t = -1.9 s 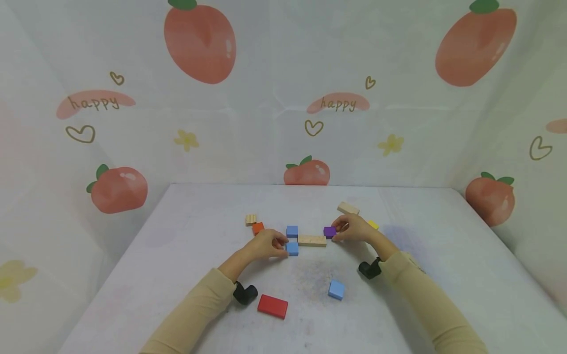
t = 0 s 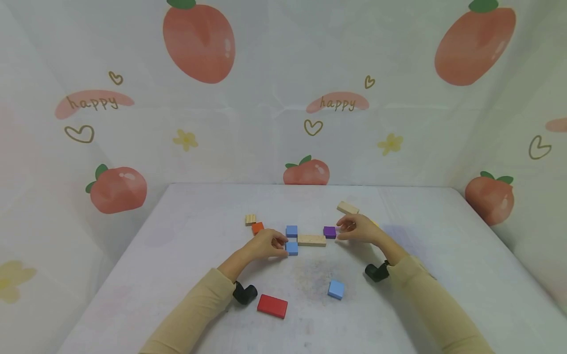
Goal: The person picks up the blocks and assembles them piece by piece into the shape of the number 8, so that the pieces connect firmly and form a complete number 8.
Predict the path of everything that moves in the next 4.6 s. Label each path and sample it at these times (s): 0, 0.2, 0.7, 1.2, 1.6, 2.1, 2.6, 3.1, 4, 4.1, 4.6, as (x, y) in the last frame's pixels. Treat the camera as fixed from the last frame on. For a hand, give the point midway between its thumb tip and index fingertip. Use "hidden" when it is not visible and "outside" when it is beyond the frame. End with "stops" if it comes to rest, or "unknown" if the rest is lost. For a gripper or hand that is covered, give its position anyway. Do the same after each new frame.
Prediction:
yellow square block: (370, 226) (370, 226) (370, 226) (370, 226) (370, 226) (370, 226) (370, 226) (370, 226) (365, 227) (364, 227) (357, 228)
right hand: (336, 234) (339, 234) (354, 228) (369, 226) (373, 228) (372, 230) (372, 230) (373, 230) (367, 230) (366, 230) (358, 231)

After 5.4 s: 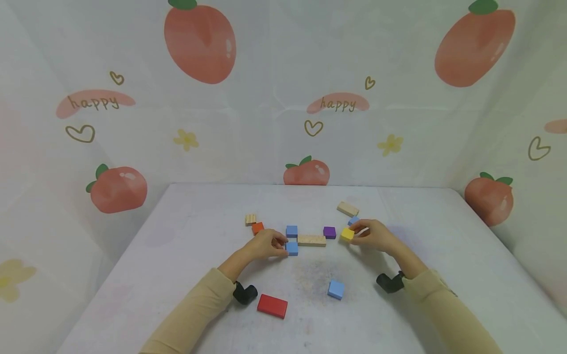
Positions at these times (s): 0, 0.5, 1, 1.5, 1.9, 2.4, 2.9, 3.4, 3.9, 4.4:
yellow square block: (347, 235) (342, 239) (338, 245) (334, 248) stops
right hand: (348, 238) (344, 242) (339, 247) (336, 251) stops

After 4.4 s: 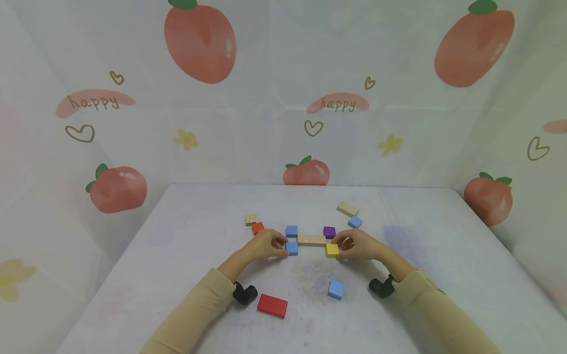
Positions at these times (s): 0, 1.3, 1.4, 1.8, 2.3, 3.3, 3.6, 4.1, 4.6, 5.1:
light blue square block: (336, 289) (336, 289) (336, 289) (336, 289) (336, 289) (337, 289) (337, 289) (337, 289) (335, 285) (336, 277)
right hand: (333, 253) (335, 249) (336, 249) (336, 253) (336, 266) (334, 288) (334, 289) (334, 290) (334, 287) (336, 280)

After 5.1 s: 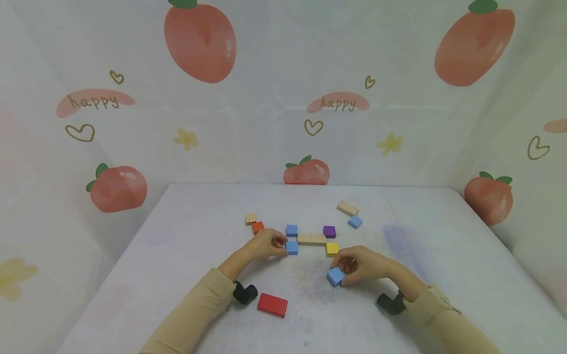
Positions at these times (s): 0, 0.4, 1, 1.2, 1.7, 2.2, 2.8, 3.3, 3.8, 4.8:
light blue square block: (336, 276) (336, 271) (337, 265) (336, 264) (335, 263) stops
right hand: (336, 279) (338, 274) (338, 268) stops

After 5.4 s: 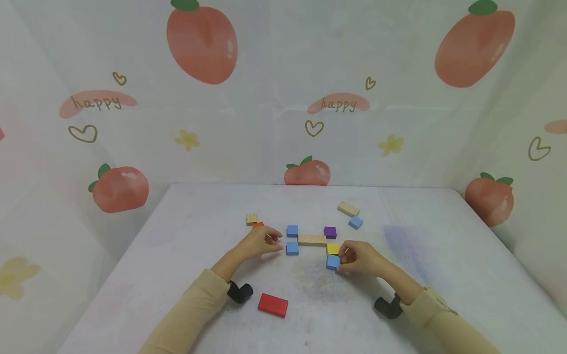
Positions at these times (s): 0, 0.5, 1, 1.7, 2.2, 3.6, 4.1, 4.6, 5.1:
orange square block: (259, 225) (259, 225) (259, 225) (259, 228) (260, 228) (263, 231) (268, 236) (272, 241) (279, 247)
left hand: (279, 245) (260, 231) (250, 230) (251, 230) (251, 231) (255, 236) (260, 240) (264, 245) (271, 252)

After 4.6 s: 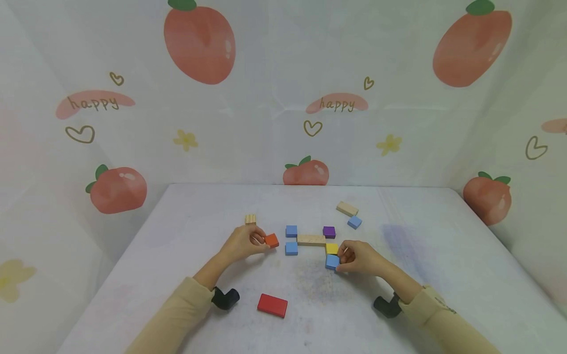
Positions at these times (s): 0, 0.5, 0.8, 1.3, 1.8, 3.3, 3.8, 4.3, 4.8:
orange square block: (271, 241) (278, 247) (282, 251) (287, 256) (290, 259) stops
left hand: (263, 245) (270, 252) (275, 256) (280, 261) (283, 264) stops

